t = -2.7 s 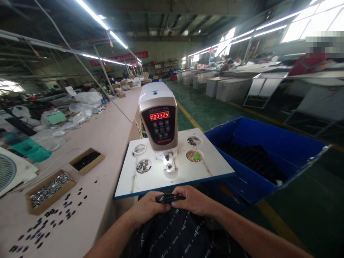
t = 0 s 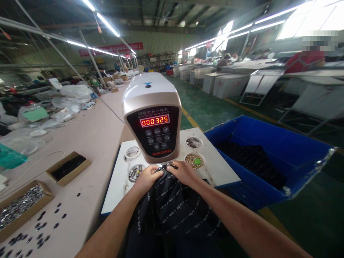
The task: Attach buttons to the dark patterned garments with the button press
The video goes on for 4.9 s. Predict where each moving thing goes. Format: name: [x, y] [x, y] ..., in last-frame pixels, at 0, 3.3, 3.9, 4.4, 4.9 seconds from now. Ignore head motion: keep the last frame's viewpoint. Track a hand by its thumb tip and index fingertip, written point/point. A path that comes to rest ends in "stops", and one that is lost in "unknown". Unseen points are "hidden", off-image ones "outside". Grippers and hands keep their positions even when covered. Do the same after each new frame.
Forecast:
right hand: [168, 168]/[168, 170] outside unknown

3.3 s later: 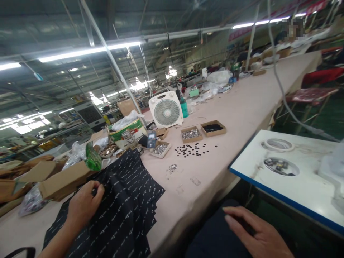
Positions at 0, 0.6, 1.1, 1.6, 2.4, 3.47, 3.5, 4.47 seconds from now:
dark patterned garment: [113, 208] [181, 227] [210, 238] [225, 257] outside outside outside [221, 247]
left hand: [102, 186]/[100, 190] [184, 209]/[187, 181] [212, 201]/[215, 205] [212, 220]/[213, 221] [211, 219]/[216, 222] [241, 243]/[235, 242] [241, 243]/[235, 242] [229, 236]/[231, 234]
right hand: [218, 215]/[214, 211] [202, 204]/[202, 208] [242, 216]/[234, 174] [241, 229]/[246, 231] [243, 232]/[239, 234] [256, 254]/[251, 248] [256, 253]/[252, 249] [233, 221]/[240, 232]

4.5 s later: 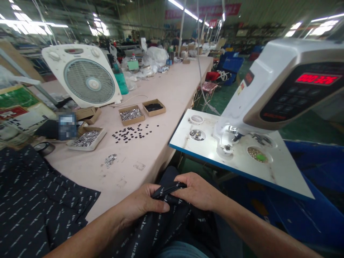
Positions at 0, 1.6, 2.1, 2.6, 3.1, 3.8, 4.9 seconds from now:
dark patterned garment: [164, 222] hidden hidden [161, 201] [197, 227] [195, 248] [186, 248]
small silver button part: hidden [118, 152] hidden hidden hidden hidden [191, 239]
right hand: [173, 192]/[178, 197] [120, 152]/[120, 151] [129, 141]/[128, 143] [150, 152]/[151, 150] [202, 211]/[199, 209] [198, 237]/[190, 226] [196, 241]/[182, 220]

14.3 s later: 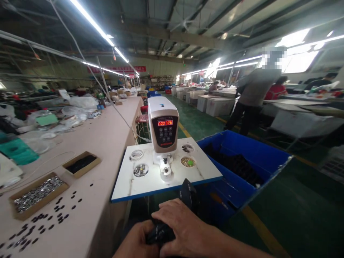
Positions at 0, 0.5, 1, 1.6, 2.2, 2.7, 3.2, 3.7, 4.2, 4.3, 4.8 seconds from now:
dark patterned garment: [167, 229] [160, 250] [177, 251] [172, 233] [164, 198] stops
left hand: [166, 251]/[158, 245] [157, 224]/[153, 224] [170, 229]/[170, 227] [171, 210]/[170, 212] [169, 170]/[168, 172] [166, 168]/[166, 170] [166, 167]/[165, 169] [166, 169]/[165, 170] [166, 168]/[165, 170] [166, 168]/[165, 170] [165, 168]/[161, 168]
right hand: [163, 257]/[153, 221] [164, 215]/[165, 218] [172, 224]/[173, 227] [172, 203]/[170, 209] [169, 168]/[170, 171] [167, 166]/[167, 167] stops

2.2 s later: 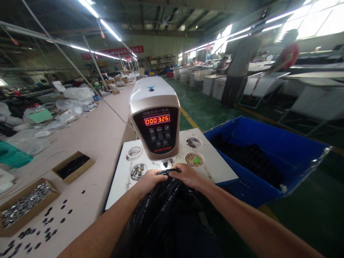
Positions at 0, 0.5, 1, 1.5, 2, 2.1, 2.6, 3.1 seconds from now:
left hand: [169, 178]/[169, 178] [166, 173]/[167, 174] [166, 172]/[166, 173] [166, 173]/[166, 174] [166, 173]/[166, 174] [167, 172]/[166, 173] [165, 172]/[162, 171] [165, 173]/[161, 169]
right hand: [170, 173]/[171, 175] [168, 169]/[168, 169] [168, 167]/[169, 169] [168, 168]/[169, 170] [168, 168]/[170, 170] [168, 167]/[169, 168] stops

